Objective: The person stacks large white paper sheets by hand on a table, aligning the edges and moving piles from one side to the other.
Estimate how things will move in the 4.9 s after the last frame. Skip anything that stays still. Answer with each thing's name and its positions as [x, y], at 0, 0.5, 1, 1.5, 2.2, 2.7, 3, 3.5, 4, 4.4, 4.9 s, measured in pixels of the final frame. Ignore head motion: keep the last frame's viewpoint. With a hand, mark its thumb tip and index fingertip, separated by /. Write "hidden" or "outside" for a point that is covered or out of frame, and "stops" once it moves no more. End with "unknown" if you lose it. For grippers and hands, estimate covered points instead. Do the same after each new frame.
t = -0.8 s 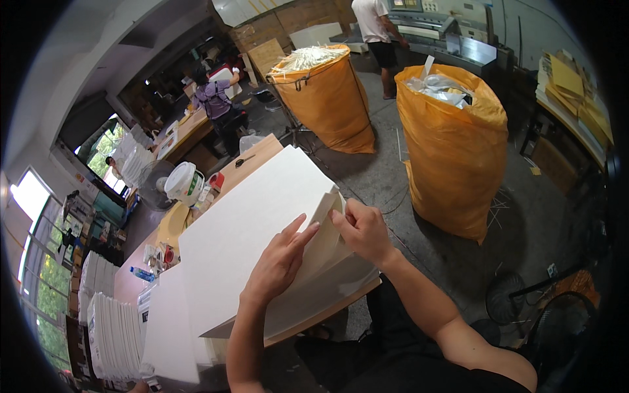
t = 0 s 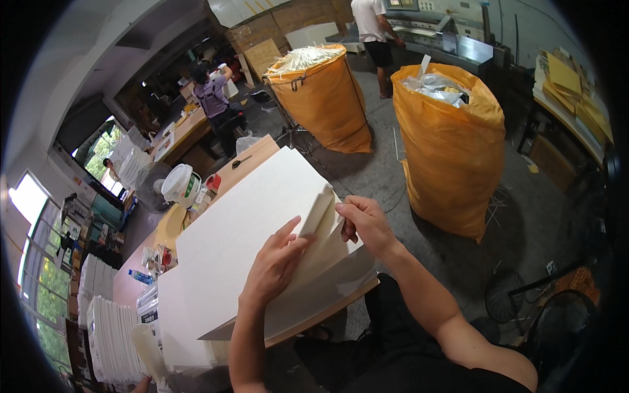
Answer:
left hand: [305, 254]/[313, 237] [303, 252]/[312, 235] [314, 265]/[315, 238] [320, 257]/[318, 220] [307, 245]/[319, 233] [321, 266]/[322, 236] [312, 255]/[321, 233] [319, 266]/[322, 238] [313, 253]/[320, 232] [317, 263]/[322, 236] [322, 263]/[326, 237]
right hand: [337, 204]/[348, 222] [336, 209]/[343, 224] [361, 214]/[371, 225] [337, 262]/[331, 247] [339, 213]/[350, 228] [343, 209]/[351, 225] [347, 209]/[355, 225] [344, 208]/[351, 224] [340, 213]/[350, 228] [344, 208]/[352, 223] [344, 207]/[352, 223]

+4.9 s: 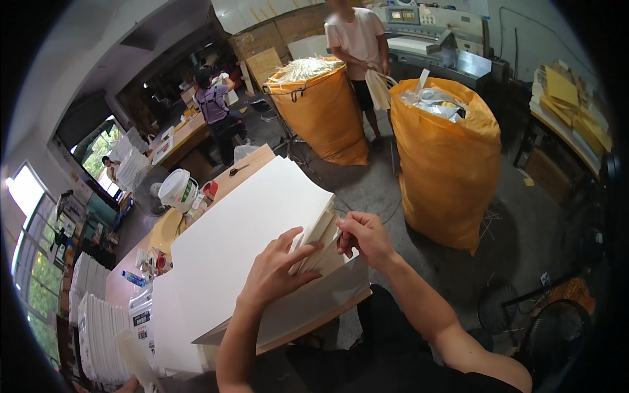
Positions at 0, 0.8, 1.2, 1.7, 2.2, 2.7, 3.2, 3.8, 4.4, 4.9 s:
left hand: [315, 272]/[320, 247] [324, 272]/[329, 241] [315, 268]/[307, 233] [303, 279]/[292, 241] [312, 275]/[301, 239] [314, 272]/[302, 237] [302, 259]/[320, 237] [298, 261]/[311, 249] [310, 278]/[311, 250] [298, 271]/[317, 247]
right hand: [339, 218]/[346, 234] [325, 286]/[322, 266] [325, 277]/[325, 260] [325, 280]/[326, 257] [330, 279]/[333, 258] [338, 270]/[342, 257] [352, 248]/[372, 250] [334, 225]/[347, 235] [334, 220]/[343, 233] [345, 217]/[347, 236]

